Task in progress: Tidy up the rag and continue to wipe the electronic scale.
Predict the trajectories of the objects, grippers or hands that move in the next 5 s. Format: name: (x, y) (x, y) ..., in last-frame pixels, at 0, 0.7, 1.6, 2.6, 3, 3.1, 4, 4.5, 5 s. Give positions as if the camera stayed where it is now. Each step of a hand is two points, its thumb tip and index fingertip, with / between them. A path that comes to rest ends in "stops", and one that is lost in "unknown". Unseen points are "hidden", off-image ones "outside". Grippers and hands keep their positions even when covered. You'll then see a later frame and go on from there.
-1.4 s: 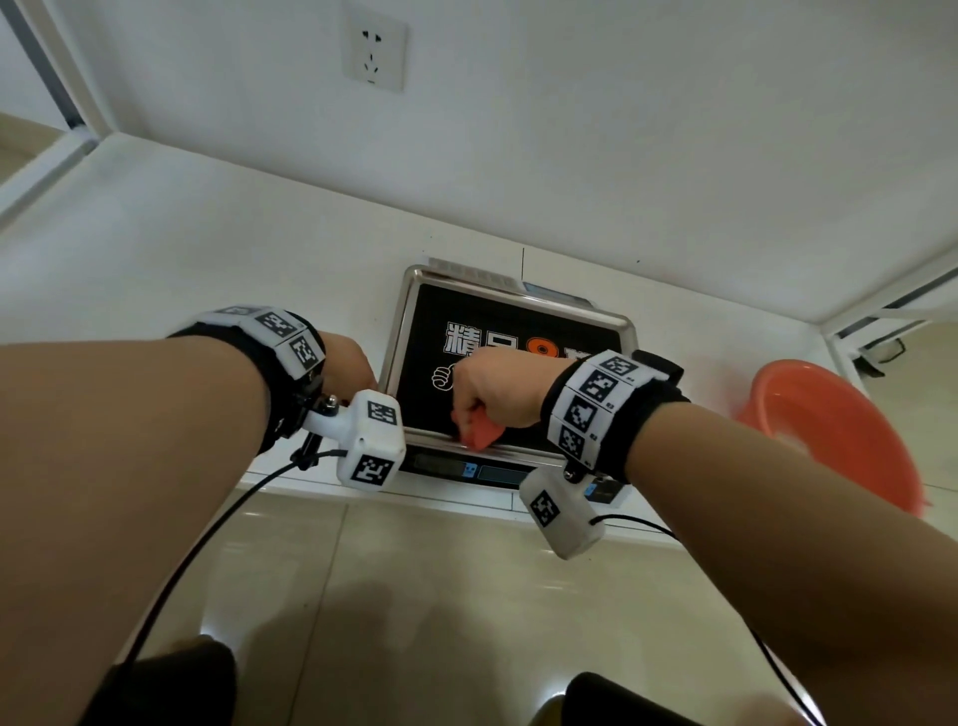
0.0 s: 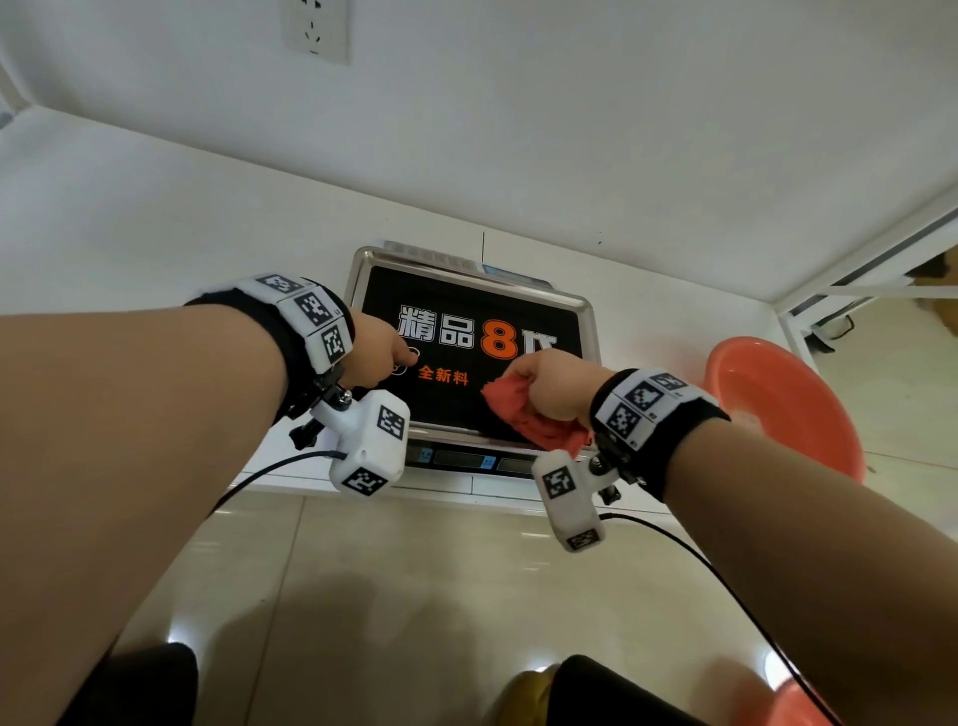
red-orange rag: (527, 412) (441, 441) (480, 442) (594, 462) (600, 458) (605, 458) (681, 430) (790, 402) (849, 424)
left hand: (395, 360)/(405, 352) (374, 363)/(401, 369) (399, 369)/(413, 358) (473, 420)/(472, 406) (486, 411)/(498, 395) (479, 418)/(485, 403) (506, 389)/(504, 379) (688, 356)/(682, 371) (741, 367)/(732, 377)
right hand: (521, 394)/(503, 395) (388, 420)/(381, 427) (485, 445)/(479, 432) (582, 467)/(598, 443) (583, 463)/(598, 446) (590, 465)/(606, 454) (659, 407)/(661, 407) (764, 417)/(776, 395) (846, 416)/(835, 419)

